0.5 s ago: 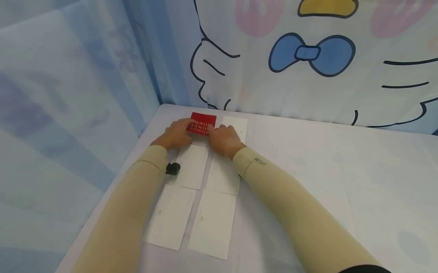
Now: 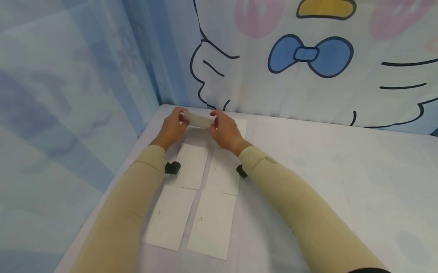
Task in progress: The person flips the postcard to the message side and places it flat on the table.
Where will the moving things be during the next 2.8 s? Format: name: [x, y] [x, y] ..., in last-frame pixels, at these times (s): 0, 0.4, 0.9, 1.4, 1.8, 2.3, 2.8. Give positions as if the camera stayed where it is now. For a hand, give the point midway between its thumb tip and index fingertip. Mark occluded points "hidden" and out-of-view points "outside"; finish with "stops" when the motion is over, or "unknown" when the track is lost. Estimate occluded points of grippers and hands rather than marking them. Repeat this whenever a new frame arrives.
left hand: [189, 116] [189, 109] [192, 115] [195, 118] [195, 125] [194, 129] [193, 130]
right hand: [213, 120] [217, 116] [217, 116] [215, 121] [213, 128] [212, 133] [211, 136]

